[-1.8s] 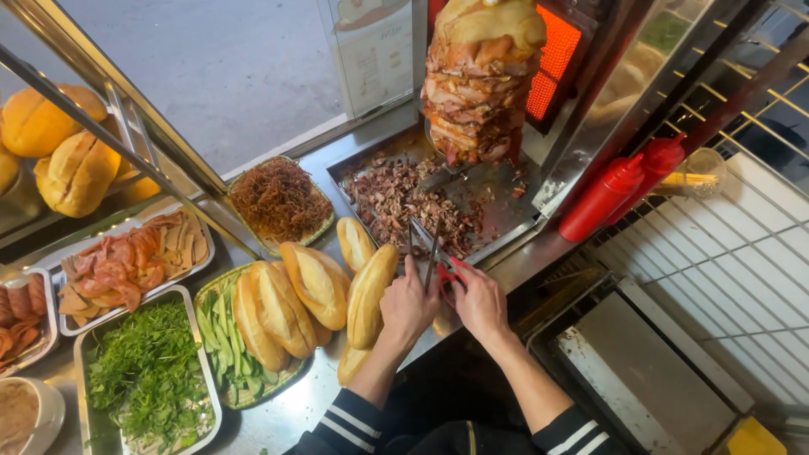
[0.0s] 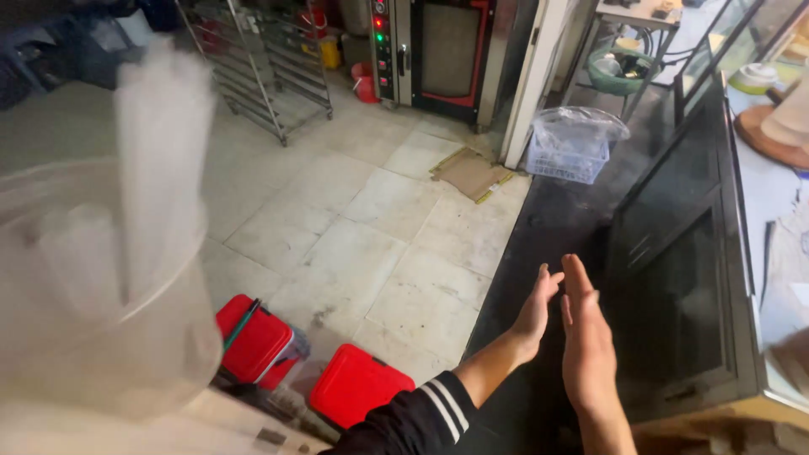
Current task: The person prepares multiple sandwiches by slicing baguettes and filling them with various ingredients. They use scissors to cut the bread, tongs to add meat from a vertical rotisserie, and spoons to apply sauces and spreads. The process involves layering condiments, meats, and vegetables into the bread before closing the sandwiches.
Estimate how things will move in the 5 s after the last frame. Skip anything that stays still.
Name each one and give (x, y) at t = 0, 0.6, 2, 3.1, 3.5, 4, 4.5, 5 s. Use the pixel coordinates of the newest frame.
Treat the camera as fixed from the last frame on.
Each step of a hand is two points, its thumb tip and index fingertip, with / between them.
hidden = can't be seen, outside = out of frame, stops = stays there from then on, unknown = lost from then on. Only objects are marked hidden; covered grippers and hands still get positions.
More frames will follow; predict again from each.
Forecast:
left hand: (550, 267)/(576, 268) (484, 156)/(492, 160) (327, 60)/(320, 60) (606, 330)/(602, 326) outside outside unknown
right hand: (589, 293)/(568, 262) (532, 145)/(502, 139) (340, 50)/(321, 54) (551, 376)/(555, 398) outside outside unknown

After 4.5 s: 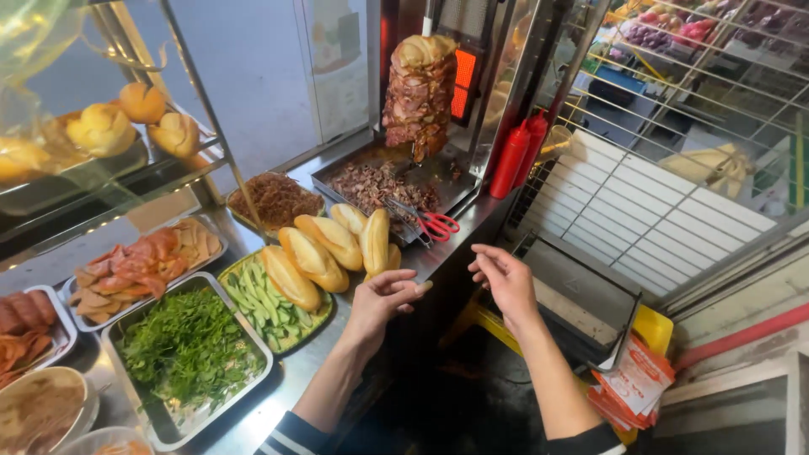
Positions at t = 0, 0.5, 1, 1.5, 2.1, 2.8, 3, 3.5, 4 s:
red-handled scissors: (427, 220) (427, 220) (427, 220) (427, 220) (427, 220) (416, 220) (424, 218) (405, 209) (370, 226)
metal tongs: (408, 222) (408, 222) (408, 222) (408, 222) (419, 207) (451, 208) (438, 213) (385, 187) (419, 200)
left hand: (425, 289)/(415, 275) (440, 214)/(443, 234) (473, 188)/(481, 199) (426, 237)/(432, 243) (428, 244)/(421, 248) (424, 225)/(422, 237) (433, 220)/(428, 230) (417, 222)/(408, 230) (384, 241)/(376, 245)
right hand: (478, 257)/(473, 247) (464, 198)/(458, 205) (446, 199)/(432, 206) (414, 233)/(409, 228) (421, 213)/(418, 219) (467, 220)/(469, 235) (456, 221)/(456, 221) (401, 195)/(400, 184) (432, 213)/(432, 200)

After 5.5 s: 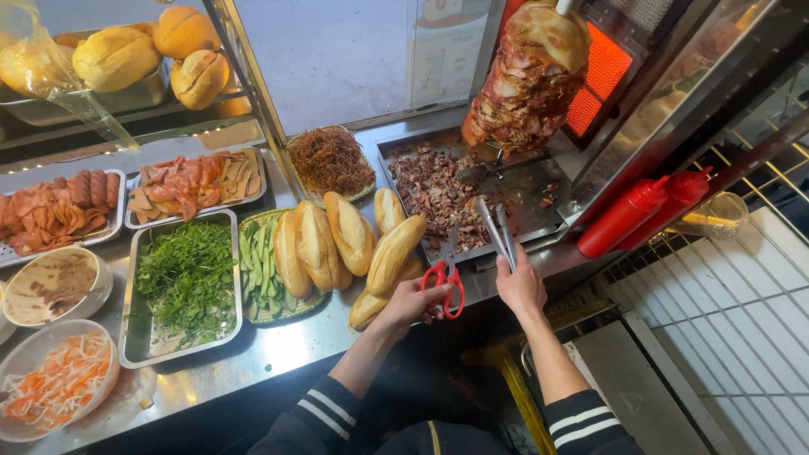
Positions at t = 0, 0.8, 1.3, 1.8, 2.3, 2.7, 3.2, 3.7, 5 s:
metal tongs: (497, 233) (480, 242) (485, 241) (471, 237) (472, 242) stops
left hand: (451, 285)/(447, 286) (441, 289)/(435, 295) (442, 285)/(438, 290) (437, 278)/(424, 279) (430, 283)/(414, 282) (429, 283)/(410, 273) (428, 248)/(469, 252) (446, 258)/(484, 272) (363, 260)/(362, 248)
right hand: (499, 256)/(513, 245) (486, 264)/(500, 250) (489, 264)/(504, 252) (476, 262)/(492, 245) (472, 271)/(494, 247) (485, 271)/(502, 250) (424, 288)/(420, 254) (440, 302)/(431, 260) (462, 236)/(465, 214)

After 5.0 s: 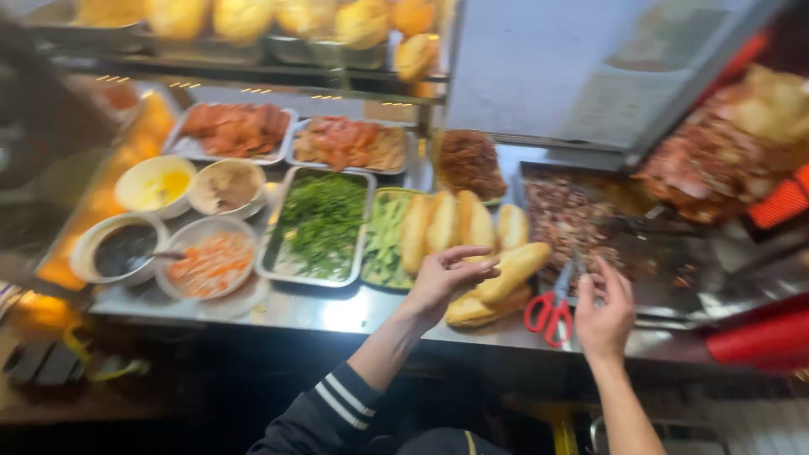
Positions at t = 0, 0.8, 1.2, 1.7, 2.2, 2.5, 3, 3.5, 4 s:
golden baguette: (442, 227) (442, 227) (442, 227) (442, 227) (449, 233) (390, 230) (316, 229) (322, 238) (323, 229)
left hand: (491, 264)/(487, 252) (158, 394)/(156, 398) outside (163, 343)/(166, 331) (332, 269)/(335, 255) (391, 261)/(373, 218) (325, 271)/(322, 221) (322, 264)/(323, 225) (310, 258)/(322, 220)
right hand: (584, 280)/(596, 260) (296, 285)/(285, 270) (188, 334)/(178, 328) (405, 259)/(419, 244) (430, 262)/(470, 254) (386, 266)/(420, 247) (329, 260)/(356, 193) (337, 254)/(343, 199) (336, 241)/(330, 213)

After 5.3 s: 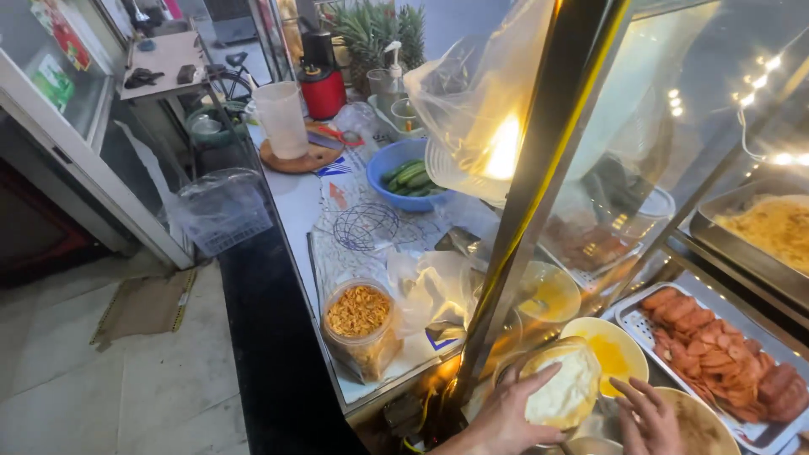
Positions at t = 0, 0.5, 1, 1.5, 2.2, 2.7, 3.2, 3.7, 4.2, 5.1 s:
golden baguette: (559, 383) (537, 368) (529, 363) (535, 360) (537, 364) (586, 356) (577, 359) (541, 357) (533, 365) (551, 361)
metal spoon: hidden (587, 355) (592, 354) (605, 360) (600, 378) (607, 426) (609, 395) (611, 373) (604, 372) (642, 365)
left hand: (560, 439)/(558, 361) (542, 421)/(527, 344) (533, 418)/(516, 341) (540, 414)/(524, 339) (540, 417)/(524, 340) (574, 417)/(575, 327) (561, 415)/(571, 336) (532, 412)/(532, 327) (525, 421)/(520, 335) (532, 418)/(552, 345)
right hand: (619, 408)/(614, 378) (593, 372)/(591, 363) (599, 362)/(593, 356) (618, 375)/(612, 366) (646, 399)/(630, 391) outside (624, 447)/(615, 429) (627, 386)/(619, 377) (637, 386)/(622, 379) (673, 391)/(662, 378)

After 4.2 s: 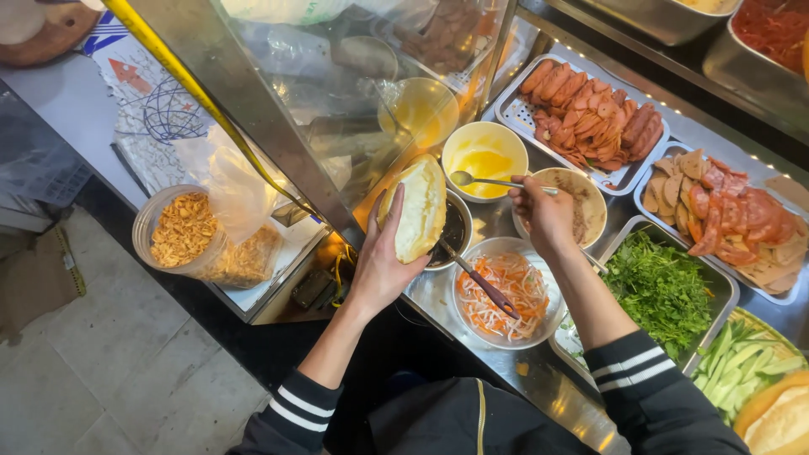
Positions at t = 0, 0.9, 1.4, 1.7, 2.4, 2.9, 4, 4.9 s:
golden baguette: (416, 210) (432, 198) (434, 211) (455, 217) (447, 226) (465, 222) (512, 199) (531, 209)
metal spoon: (493, 182) (521, 166) (505, 188) (505, 188) (505, 188) (505, 188) hidden hidden
metal spoon: (592, 259) (592, 259) (592, 259) (580, 234) (557, 223) (611, 234) (607, 276) (741, 302)
left hand: (427, 260)/(399, 182) (434, 253)/(431, 181) (449, 258)/(416, 183) (461, 262)/(434, 186) (455, 273)/(429, 195) (469, 269)/(449, 191) (504, 255)/(497, 162) (498, 274)/(528, 183)
right hand: (525, 182)/(512, 179) (552, 177)/(542, 169) (570, 259)/(589, 223) (548, 222)/(545, 214) (543, 214)/(541, 209) (608, 222)/(594, 217) (558, 270)/(552, 257) (648, 237)/(626, 225)

